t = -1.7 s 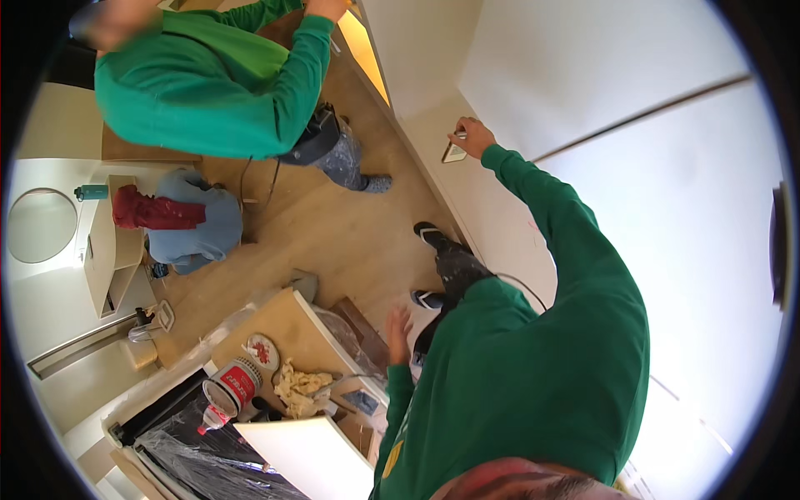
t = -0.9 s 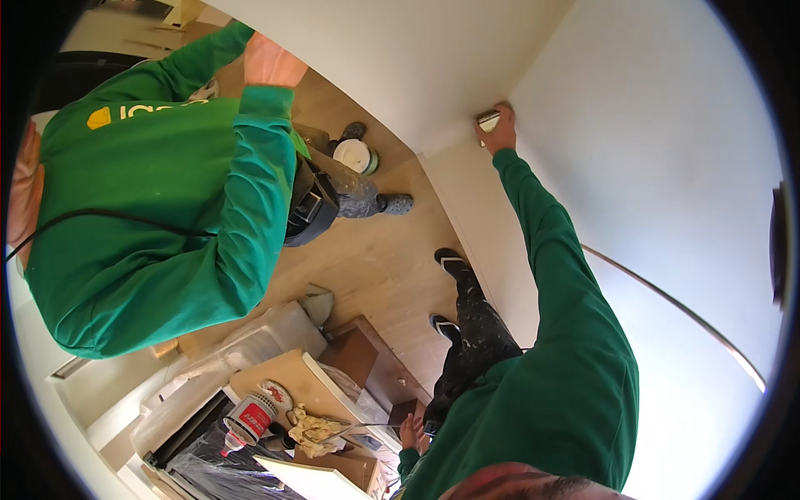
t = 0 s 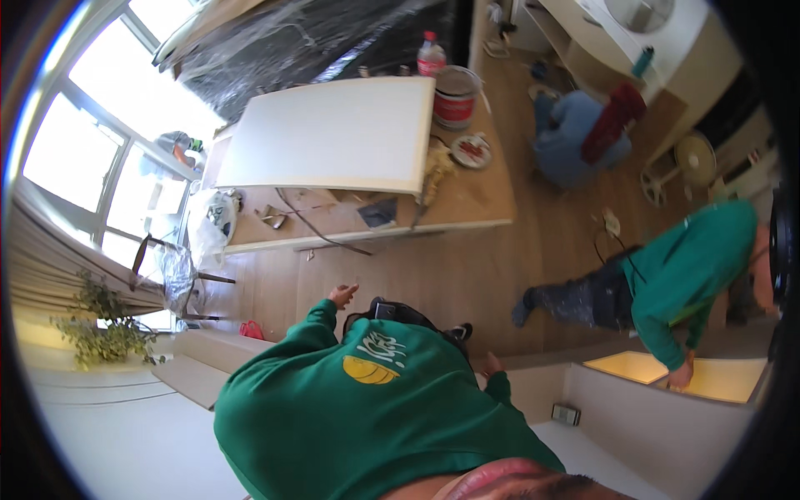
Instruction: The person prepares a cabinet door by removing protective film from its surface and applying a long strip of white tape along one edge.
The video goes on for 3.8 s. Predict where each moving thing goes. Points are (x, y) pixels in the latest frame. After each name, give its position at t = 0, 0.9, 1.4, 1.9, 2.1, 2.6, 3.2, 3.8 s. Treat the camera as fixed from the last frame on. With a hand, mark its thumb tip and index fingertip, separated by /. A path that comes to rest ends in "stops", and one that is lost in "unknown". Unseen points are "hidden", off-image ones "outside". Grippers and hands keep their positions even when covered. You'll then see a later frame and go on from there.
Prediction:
white panel with tape-covered edges: (331, 135) (331, 135) (320, 137) (332, 143) (313, 138) (286, 103) (329, 84) (291, 71)
left hand: (359, 285)/(351, 288) (244, 251)/(247, 250) (233, 151)/(231, 153) (253, 168)/(250, 177) (241, 170)/(238, 188) (225, 160)/(236, 165) (228, 135)/(243, 148) (204, 127)/(211, 132)
right hand: (488, 350)/(486, 354) (508, 187)/(506, 191) (445, 130)/(453, 135) (455, 124)/(473, 144) (439, 116)/(457, 142) (487, 98)/(500, 116) (626, 160)/(622, 167) (563, 91)/(562, 101)

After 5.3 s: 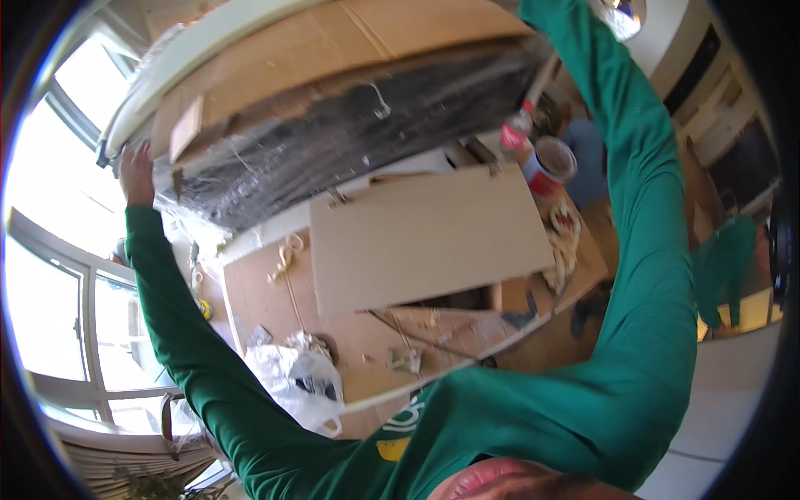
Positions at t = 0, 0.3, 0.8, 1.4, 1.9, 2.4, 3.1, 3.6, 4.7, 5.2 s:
white panel with tape-covered edges: (231, 27) (175, 49) stops
beige cabinet door with hinges: (428, 237) (428, 237) (436, 223) (444, 239) (446, 235) (438, 240) (449, 252) (441, 246) stops
left hand: (133, 150)/(135, 139) (218, 251)/(226, 242) (313, 265)/(307, 259) (350, 307)/(359, 305) (356, 321)/(370, 314) (349, 332)/(355, 325) (320, 338)/(335, 329) (392, 384)/(392, 381) (276, 383)/(268, 374) (303, 376)/(294, 366)
right hand: outside (629, 162)/(632, 128) (532, 317)/(536, 296) (471, 309)/(470, 298) (445, 286)/(449, 261) (511, 258)/(530, 225) (581, 262)/(580, 257) (544, 305)/(543, 299) (409, 362)/(408, 354) (379, 362)/(379, 355)

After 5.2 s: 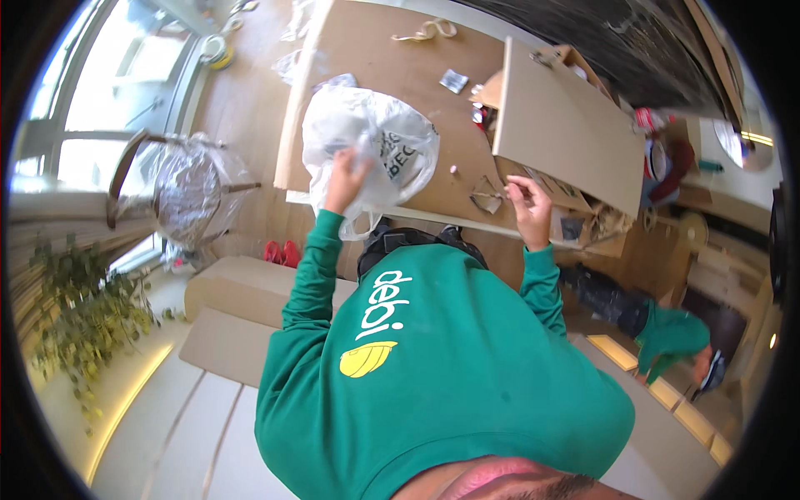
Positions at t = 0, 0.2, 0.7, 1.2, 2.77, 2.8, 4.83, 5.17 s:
beige cabinet door with hinges: (569, 129) (569, 129) (569, 129) (569, 136) (513, 227) (515, 216) (476, 147) (524, 132)
left hand: (367, 161)/(356, 146) (405, 200)/(405, 172) (401, 153)/(399, 138) (480, 76)/(470, 82) (367, 315)/(352, 299) (368, 309)/(353, 292) (425, 176)/(412, 167) (427, 153)/(417, 142)
right hand: (511, 186)/(510, 180) (508, 199)/(505, 192) (552, 240)/(553, 235) (626, 221)/(628, 219) (634, 235)/(630, 211) (637, 235)/(634, 211) (570, 155)/(558, 157) (551, 217)/(543, 218)

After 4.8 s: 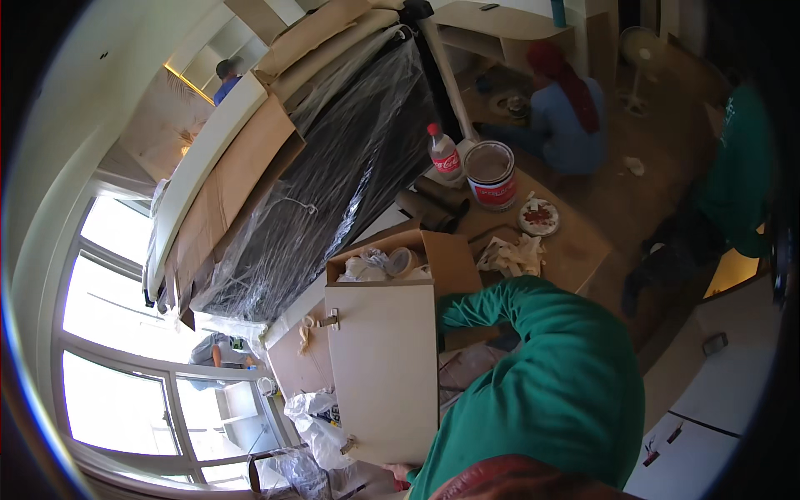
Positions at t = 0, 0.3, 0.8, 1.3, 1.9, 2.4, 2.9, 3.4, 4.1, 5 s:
beige cabinet door with hinges: (382, 369) (403, 319) (411, 288) (391, 298) (371, 331) stops
roll of masking tape: hidden hidden (501, 327) (462, 351) (445, 341) (483, 332) (438, 314) (364, 354) (362, 345) (395, 346)
crumpled white scrap of film: hidden hidden (524, 345) (449, 379) (408, 360) (405, 360) (401, 359) (342, 375) (322, 369) (313, 378)
left hand: (349, 424)/(358, 416) (334, 415)/(343, 404) (315, 353)/(332, 355) (322, 352)/(330, 354) outside unknown
right hand: (401, 324)/(406, 329) (470, 354)/(474, 356) (490, 332)/(495, 333) (462, 344)/(450, 335) (443, 331)/(434, 312) (484, 311)/(472, 292) (436, 299)/(420, 289) (373, 333)/(361, 325) (370, 361)/(362, 341) (399, 361)/(392, 341)

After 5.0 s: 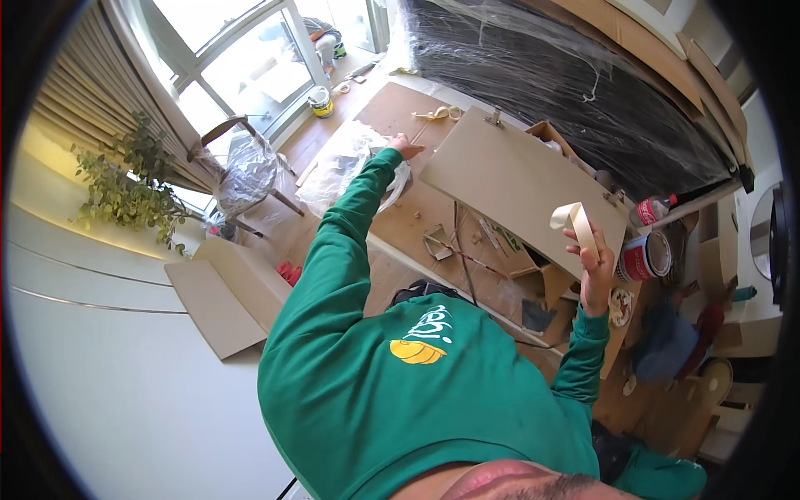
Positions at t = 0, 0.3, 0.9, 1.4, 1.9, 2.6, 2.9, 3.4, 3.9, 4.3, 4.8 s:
roll of masking tape: (584, 234) (570, 223) (555, 194) (552, 190) (523, 185) (504, 240) (471, 243) (338, 226) (307, 230) (306, 231) (321, 215)
crumpled white scrap of film: (416, 141) (398, 138) stops
left hand: (422, 143)/(399, 133) (488, 150)/(485, 129) (501, 183)/(507, 173) (475, 154)/(480, 158) (448, 141)/(450, 139) (403, 183)/(403, 164) (468, 262)/(464, 244) (341, 229)/(344, 236) (308, 233)/(314, 239) (306, 234)/(313, 241) (321, 221)/(326, 226)
right hand: (586, 246)/(572, 226) (572, 239)/(564, 222) (544, 216)/(563, 214) (542, 212)/(557, 205) (519, 189)/(531, 194) (502, 252)/(500, 230) (496, 244)/(497, 211) (557, 189)/(588, 188) (478, 142)/(502, 121) (412, 140)/(424, 113) (395, 236)/(391, 196)

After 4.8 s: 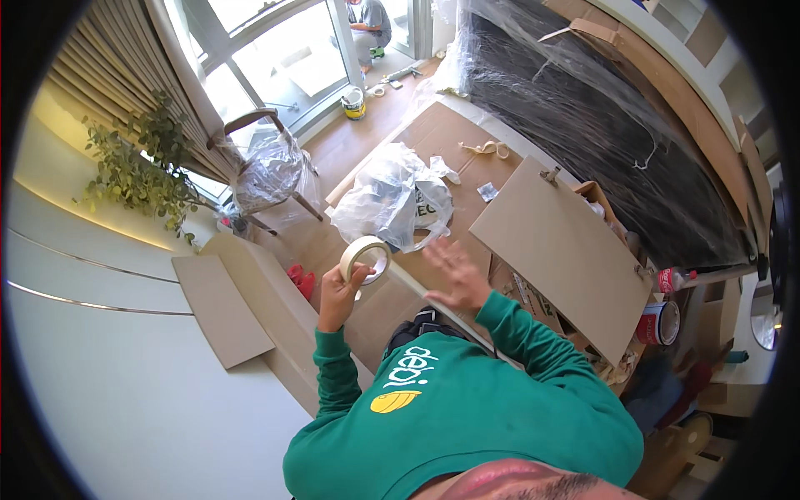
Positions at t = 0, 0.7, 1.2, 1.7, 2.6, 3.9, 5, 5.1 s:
roll of masking tape: (365, 260) (559, 279) (592, 261) (577, 246) (551, 285) (548, 293) stops
left hand: (365, 268)/(368, 272) (554, 292)/(548, 278) (525, 223)/(538, 241) (500, 219)/(510, 226) (465, 211)/(462, 210) stops
right hand: (436, 287)/(437, 245) (615, 322)/(632, 290) (599, 271)/(602, 243) (580, 255)/(583, 226) (546, 285)/(538, 276) (551, 291)/(541, 287) stops

